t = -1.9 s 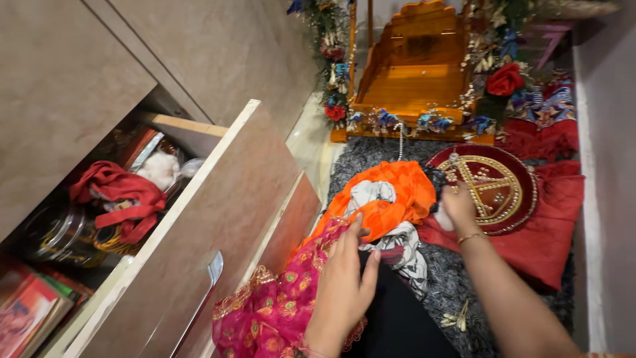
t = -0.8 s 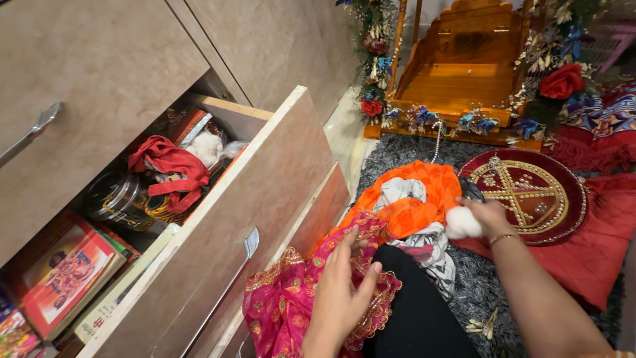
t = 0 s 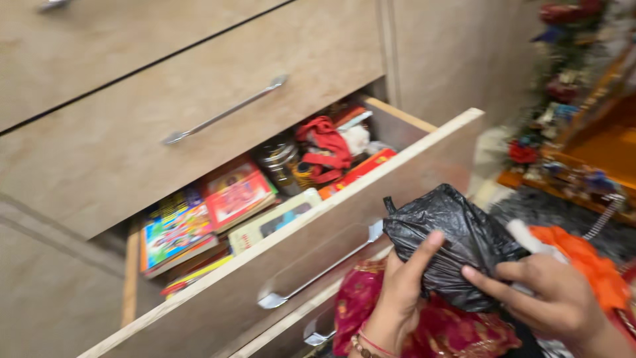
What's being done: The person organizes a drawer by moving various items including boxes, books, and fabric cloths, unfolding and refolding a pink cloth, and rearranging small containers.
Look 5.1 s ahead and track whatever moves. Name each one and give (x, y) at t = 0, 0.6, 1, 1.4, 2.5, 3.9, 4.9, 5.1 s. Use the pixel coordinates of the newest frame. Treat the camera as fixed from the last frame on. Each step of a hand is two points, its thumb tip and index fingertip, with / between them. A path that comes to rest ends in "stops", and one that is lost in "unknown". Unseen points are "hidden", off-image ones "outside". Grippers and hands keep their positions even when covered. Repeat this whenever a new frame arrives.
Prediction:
black plastic bag: (454, 244) (265, 116) (320, 169) (324, 182) (272, 142) (367, 144) (393, 139) (397, 146)
white cotton wad: (527, 239) (401, 133) (353, 114) (356, 122) hidden (378, 132) stops
left hand: (433, 240)/(435, 223) (278, 151)/(257, 123) (303, 199)/(311, 163) (304, 209)/(311, 180) (277, 161)/(262, 144) (308, 189)/(294, 172) (321, 191)/(306, 181) (319, 192)/(306, 180)
right hand: (510, 299)/(487, 270) (413, 110)/(425, 110) (363, 117)/(362, 104) (365, 131)/(371, 123) (355, 144)/(354, 137) (393, 141)/(389, 125) (406, 146)/(411, 137) (408, 158)/(414, 148)

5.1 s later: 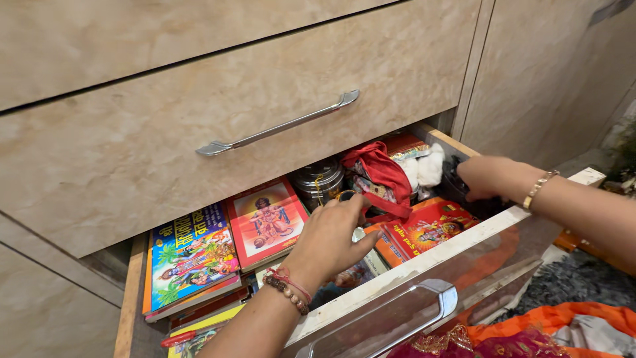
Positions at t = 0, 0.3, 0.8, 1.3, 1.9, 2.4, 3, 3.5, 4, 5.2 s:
black plastic bag: (456, 182) (473, 200) (467, 190) (461, 181) (461, 181) (461, 181) (461, 181) (461, 181) (461, 181) hidden
beige drawer with silver handle: (368, 296) (368, 296) (368, 296) (368, 296) (368, 296) (368, 296) (368, 296) (355, 327) (344, 275) (308, 275)
pink patterned cloth with gold trim: (477, 346) (477, 346) (477, 346) (477, 346) (477, 346) outside outside outside outside outside
left hand: (378, 236)/(360, 217) (376, 235)/(357, 215) (367, 227)/(352, 205) (446, 235)/(434, 219) outside/(605, 353) outside outside outside outside/(334, 291) (379, 326)/(351, 277)
right hand: (468, 199)/(476, 188) (459, 194)/(463, 182) (438, 186)/(440, 187) (540, 242)/(538, 212) outside/(590, 353) outside/(552, 342) (555, 330)/(537, 328) outside/(444, 346) (497, 337)/(497, 323) (507, 315)/(493, 294)

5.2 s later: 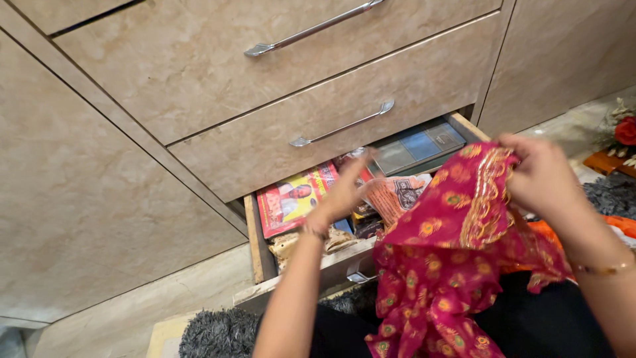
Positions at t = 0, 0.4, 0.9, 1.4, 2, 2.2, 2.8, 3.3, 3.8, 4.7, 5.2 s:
pink patterned cloth with gold trim: (457, 249) (465, 211) (438, 195) (405, 217) (399, 244) (406, 225) (419, 193) (431, 179) (412, 188) (508, 197) (543, 166)
left hand: (390, 184)/(371, 158) (397, 229)/(398, 233) (374, 231)/(357, 200) (343, 203)/(340, 227) (319, 189)/(342, 215) (240, 196)/(263, 213) (293, 202)/(277, 169) (229, 155)/(237, 147) (362, 153)/(325, 108) (458, 287)/(442, 211) (423, 199)/(427, 181)
right hand: (495, 168)/(487, 156) (503, 74)/(512, 84) (564, 66)/(561, 77) (470, 134)/(474, 101) (413, 236)/(403, 203) (455, 192)/(449, 178) (518, 115)/(534, 100) (531, 115)/(531, 88) (398, 210)/(393, 156) (541, 69)/(541, 36) outside

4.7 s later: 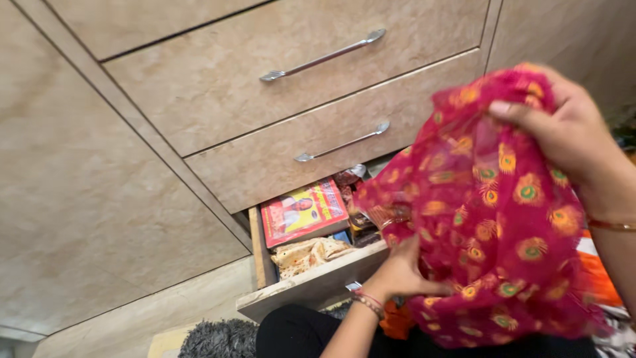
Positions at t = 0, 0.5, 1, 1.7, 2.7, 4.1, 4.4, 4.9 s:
pink patterned cloth with gold trim: (487, 209) (511, 181) (399, 163) (387, 207) (414, 207) (380, 255) (378, 262) (393, 254)
left hand: (448, 292)/(433, 224) (415, 212)/(418, 196) (320, 207)/(314, 169) (353, 271)/(331, 240) (171, 254)/(168, 238) (333, 257)/(320, 248) (272, 261)/(261, 243) (343, 264)/(309, 235)
right hand: (498, 106)/(497, 81) (565, 9)/outside (510, 141)/(503, 127) (517, 191)/(468, 164) (485, 199)/(478, 149) (379, 247)/(374, 243) (447, 208)/(423, 200) (454, 210)/(428, 199)

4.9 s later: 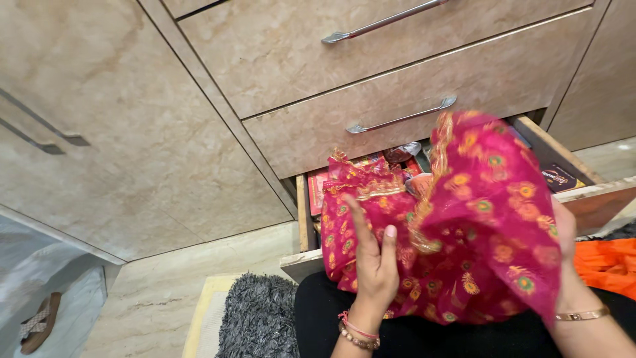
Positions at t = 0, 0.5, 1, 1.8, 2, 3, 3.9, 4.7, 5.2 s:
pink patterned cloth with gold trim: (447, 229) (442, 229) (427, 236) (441, 246) (454, 215) (537, 56) (491, 48) (476, 72) (512, 90)
left hand: (392, 230)/(359, 196) (412, 242)/(433, 230) (386, 239)/(391, 222) (430, 241)/(409, 216) (428, 218)/(416, 199) outside outside outside outside
right hand: (528, 191)/(497, 176) (527, 196)/(499, 176) (474, 221)/(491, 178) (421, 210)/(402, 189) (449, 141)/(440, 129) outside outside outside outside

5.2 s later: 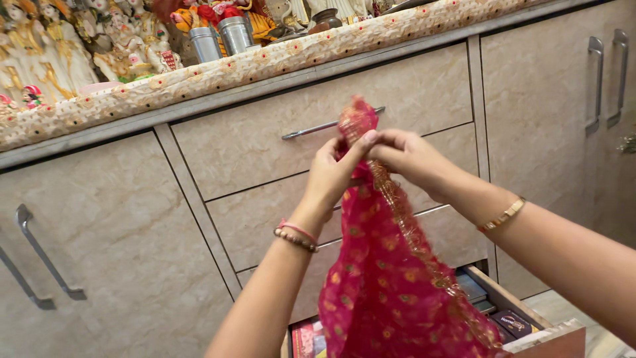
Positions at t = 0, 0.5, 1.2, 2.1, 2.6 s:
pink patterned cloth with gold trim: (388, 268) (373, 237) (380, 209) (396, 303) outside
left hand: (358, 143)/(360, 141) (322, 137)/(330, 128) (321, 144)/(275, 68) (349, 262)/(344, 238) outside
right hand: (371, 151)/(362, 145) (409, 181)/(402, 146) (415, 109)/(403, 122) (427, 223)/(417, 217) outside

